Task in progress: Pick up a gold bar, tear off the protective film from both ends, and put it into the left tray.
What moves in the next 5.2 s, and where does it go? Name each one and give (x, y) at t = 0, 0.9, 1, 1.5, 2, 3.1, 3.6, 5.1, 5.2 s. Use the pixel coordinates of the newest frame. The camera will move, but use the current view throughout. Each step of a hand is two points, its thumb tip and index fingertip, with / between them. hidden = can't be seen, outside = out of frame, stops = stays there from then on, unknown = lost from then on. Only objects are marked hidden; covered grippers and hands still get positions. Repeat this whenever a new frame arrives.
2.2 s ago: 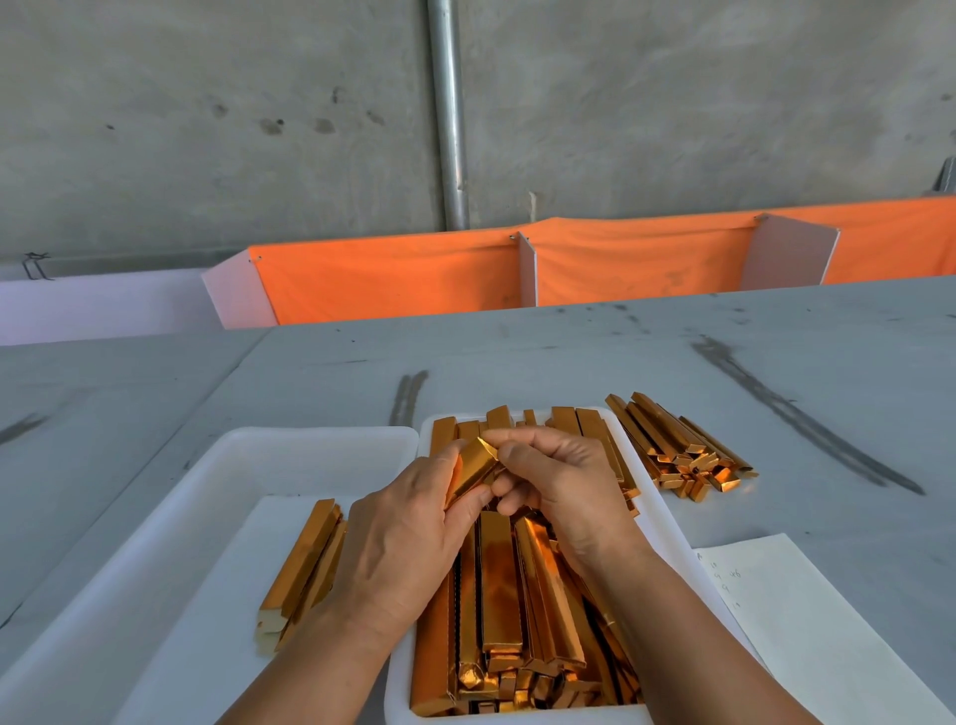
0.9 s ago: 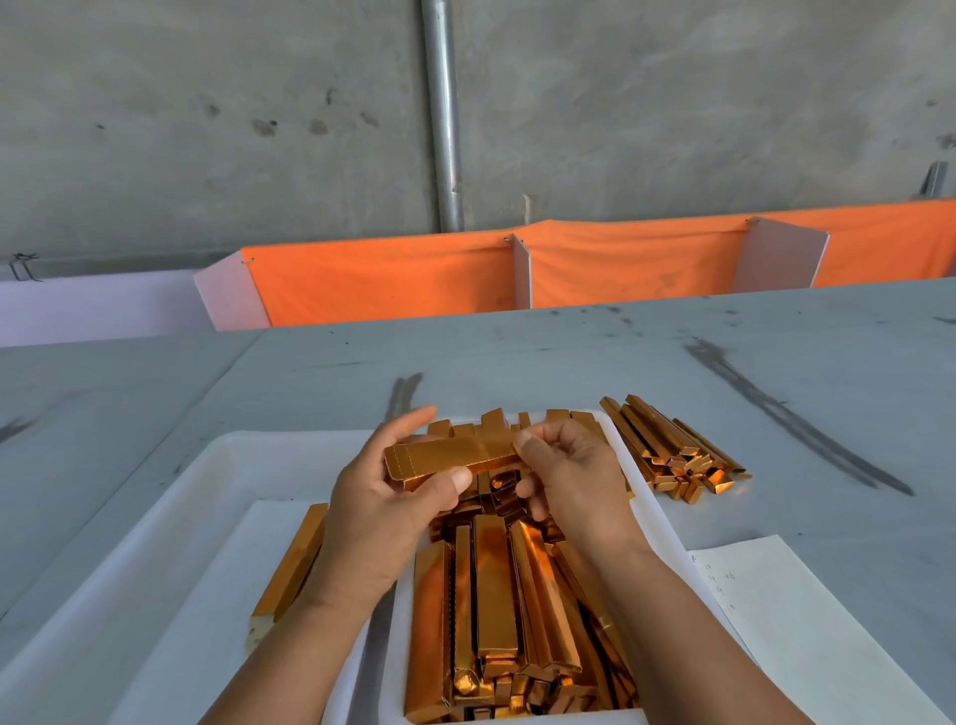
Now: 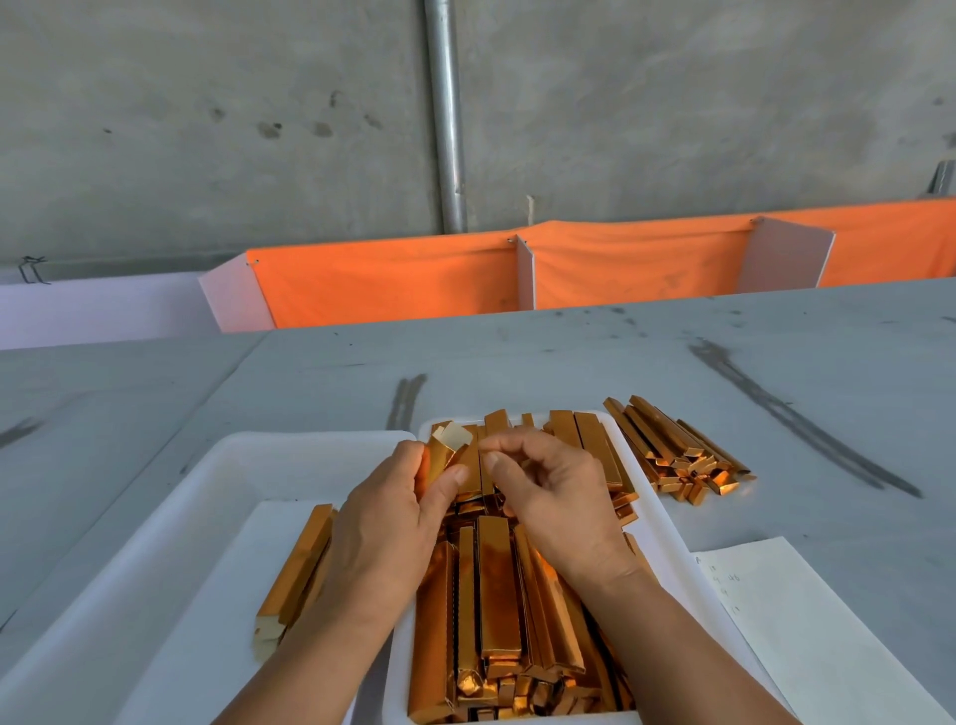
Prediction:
gold bar: (438, 460) (464, 482) (465, 481) (461, 485) (452, 477) (463, 483) (467, 486) (455, 480) (452, 480)
left hand: (466, 472)/(440, 467) (501, 500)/(465, 491) (502, 503)/(464, 492) (496, 501)/(465, 482) (484, 487)/(457, 485) (499, 499)/(467, 495) (505, 501)/(477, 481) (497, 490)/(468, 461) (493, 488)/(467, 459)
right hand: (488, 453)/(475, 442) (496, 453)/(474, 459) (489, 453)/(480, 444) (490, 459)/(468, 454) (474, 466)/(456, 450) (491, 441)/(476, 456) (484, 454)/(482, 462) (483, 454)/(472, 467) (477, 460)/(468, 467)

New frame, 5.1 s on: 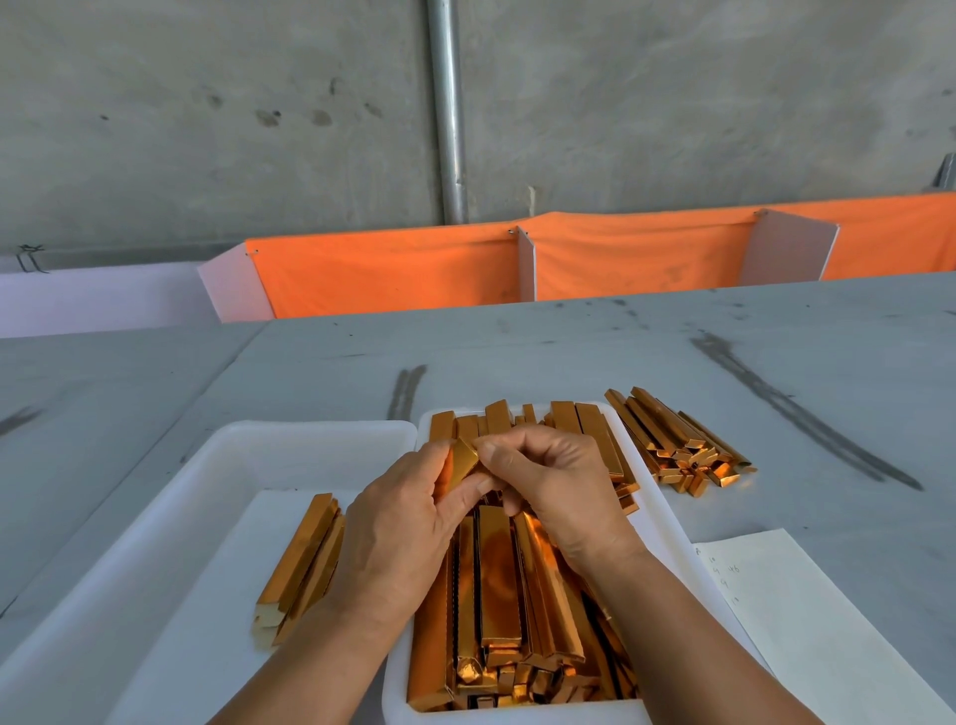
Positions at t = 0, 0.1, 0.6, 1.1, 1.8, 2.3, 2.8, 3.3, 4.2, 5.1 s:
gold bar: (456, 469) (453, 469) (455, 475) (467, 466) (579, 596) (590, 609) stops
gold bar: hidden hidden hidden hidden hidden (306, 577) (301, 482) (480, 456) (490, 457) (488, 455)
left hand: (498, 480)/(469, 451) (493, 478)/(467, 449) (491, 485)/(463, 468) (474, 471)/(477, 418) (329, 482)/(327, 459) (332, 552)/(311, 551) (287, 485)/(292, 498) (451, 457)/(464, 476) (495, 480)/(475, 438) (486, 471)/(478, 447)
right hand: (484, 444)/(473, 457) (478, 450)/(469, 457) (471, 456)/(471, 461) (497, 437)/(496, 427) (544, 504)/(534, 514) (541, 487)/(540, 490) (543, 443)/(535, 464) (497, 413)/(490, 414) (543, 409)/(509, 410) (520, 414)/(502, 435)

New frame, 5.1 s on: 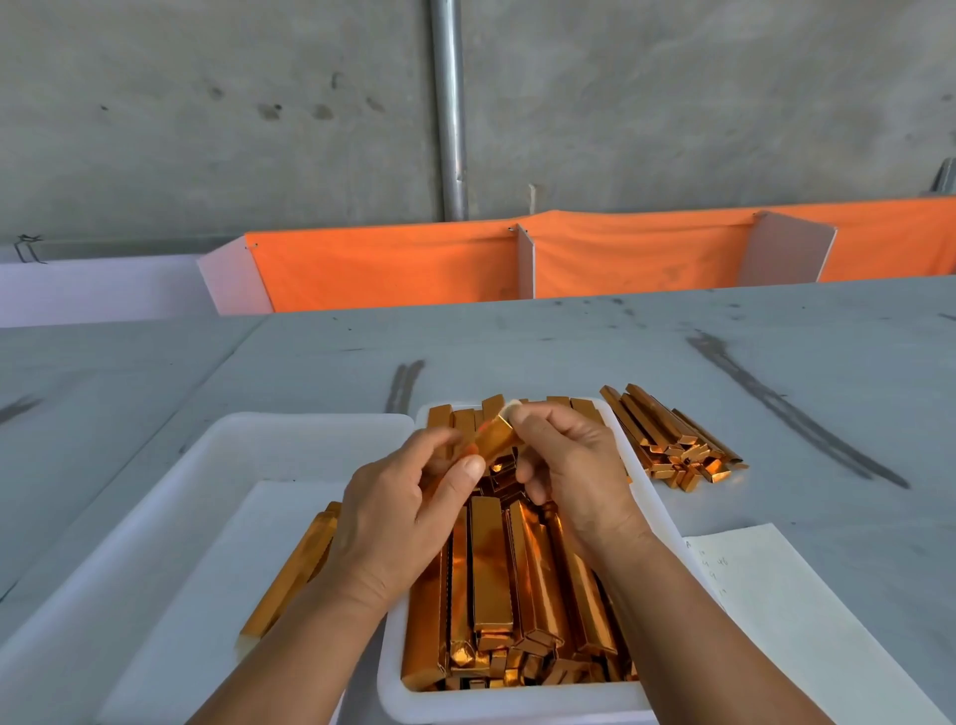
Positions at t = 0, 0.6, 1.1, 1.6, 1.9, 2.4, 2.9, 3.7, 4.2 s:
gold bar: (484, 445) (478, 450) (468, 446) (459, 446) (465, 452) (470, 459) (470, 461) (473, 465) (463, 456)
left hand: (481, 461)/(474, 437) (489, 476)/(448, 435) (491, 466)/(456, 421) (484, 464)/(446, 436) (487, 470)/(454, 436) (495, 475)/(466, 443) (494, 479)/(464, 442) (498, 479)/(470, 446) (492, 472)/(465, 435)
right hand: (515, 406)/(498, 426) (513, 412)/(509, 437) (503, 416)/(508, 420) (494, 438)/(483, 426) (494, 449)/(480, 440) (504, 434)/(490, 429) (497, 433)/(483, 424) (501, 438)/(486, 435) (484, 436)/(469, 426)

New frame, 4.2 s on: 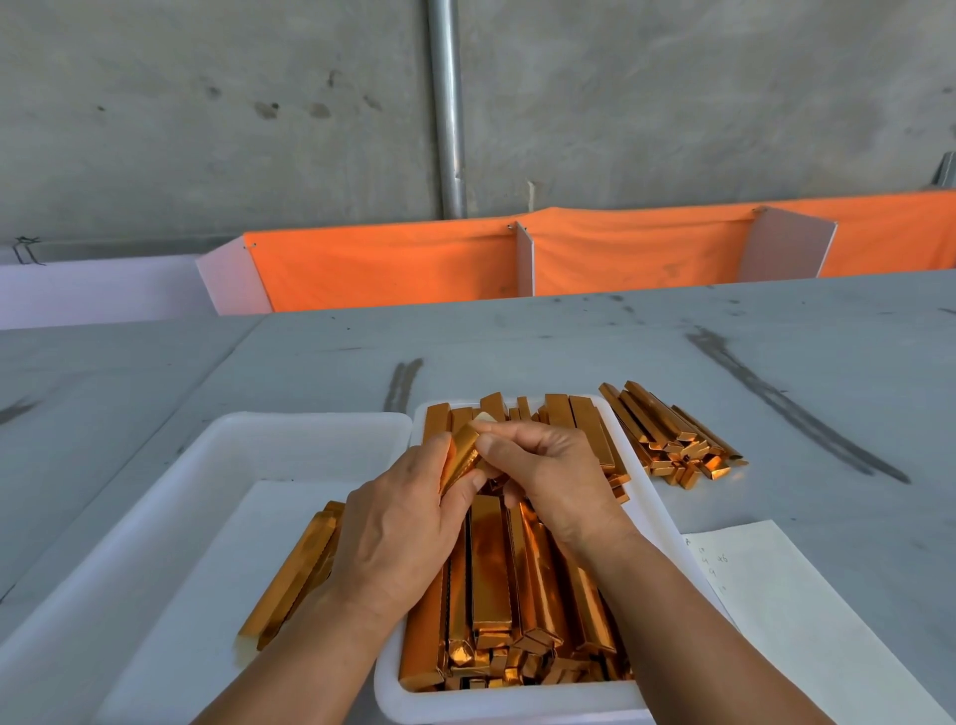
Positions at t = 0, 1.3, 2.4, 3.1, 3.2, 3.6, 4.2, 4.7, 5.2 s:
left hand: (489, 470)/(462, 433) (500, 478)/(475, 445) (503, 483)/(480, 450) (496, 479)/(473, 446) (496, 478)/(471, 451) (487, 471)/(460, 434) (482, 465)/(454, 433) (489, 465)/(458, 425) (493, 469)/(461, 419)
right hand: (481, 434)/(466, 425) (504, 412)/(488, 433) (494, 427)/(496, 435) (497, 434)/(480, 426) (495, 434)/(481, 426) (489, 441)/(468, 417) (476, 446)/(464, 415) (473, 439)/(478, 438) (493, 427)/(492, 434)

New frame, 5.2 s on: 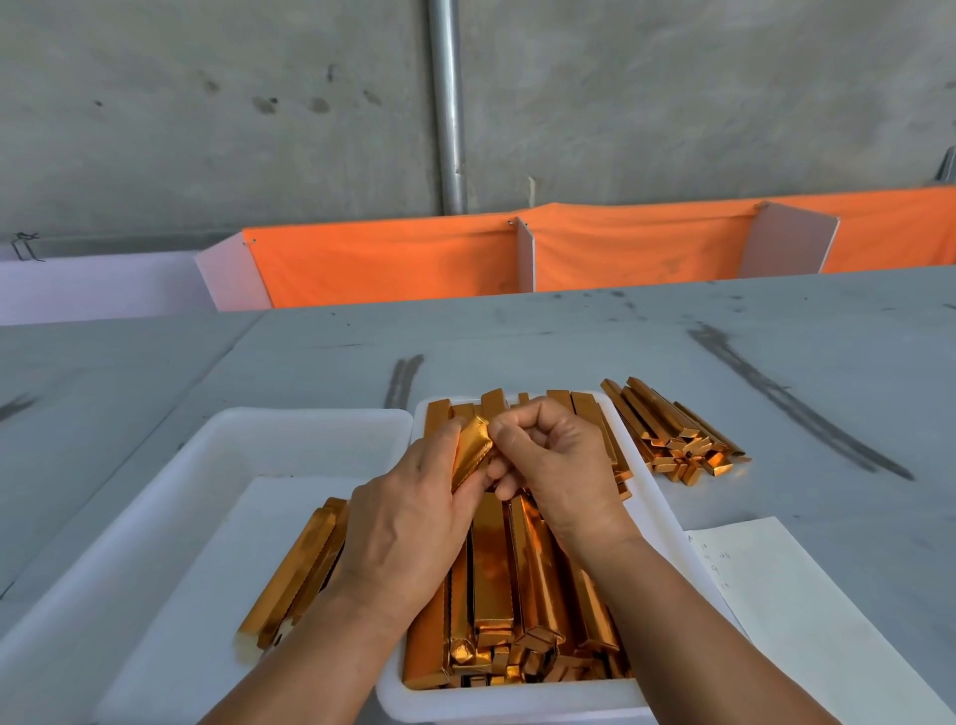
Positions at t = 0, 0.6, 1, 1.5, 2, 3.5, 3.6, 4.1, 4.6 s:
gold bar: (471, 451) (474, 449) (474, 447) (466, 443) (468, 447) (446, 442) (447, 443) (467, 462) (461, 465)
left hand: (495, 465)/(462, 415) (490, 471)/(468, 406) (488, 469)/(466, 405) (483, 461)/(455, 393) (488, 470)/(465, 394) (476, 462)/(432, 454) (477, 464)/(435, 458) (498, 482)/(458, 472) (499, 485)/(455, 482)
right hand: (494, 424)/(493, 431) (499, 419)/(498, 431) (493, 427)/(493, 427) (489, 433)/(486, 431) (494, 424)/(488, 424) (485, 437)/(473, 421) (485, 440)/(471, 424) (499, 432)/(482, 458) (495, 438)/(469, 442)

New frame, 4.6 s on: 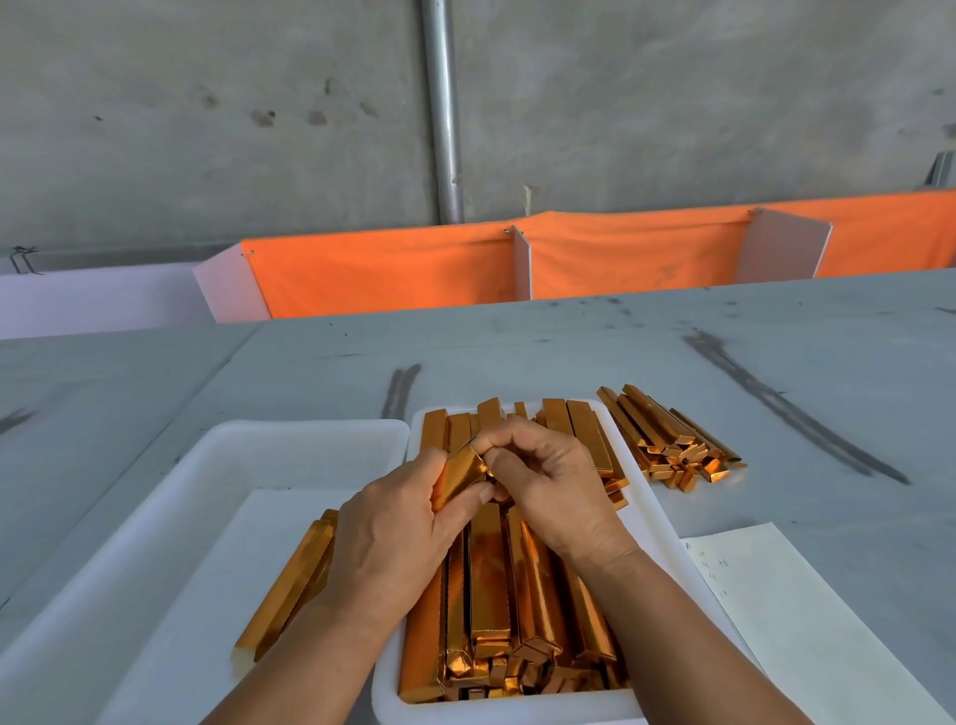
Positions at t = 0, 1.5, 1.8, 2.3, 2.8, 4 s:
left hand: (494, 495)/(451, 493) (489, 489)/(443, 499) (505, 492)/(448, 502) (500, 501)/(445, 505) (502, 502)/(444, 509) (478, 481)/(435, 486)
right hand: (491, 448)/(465, 452) (480, 440)/(461, 421) (509, 429)/(482, 434) (473, 448)/(474, 452) (480, 443)/(479, 452) (470, 455)/(463, 453)

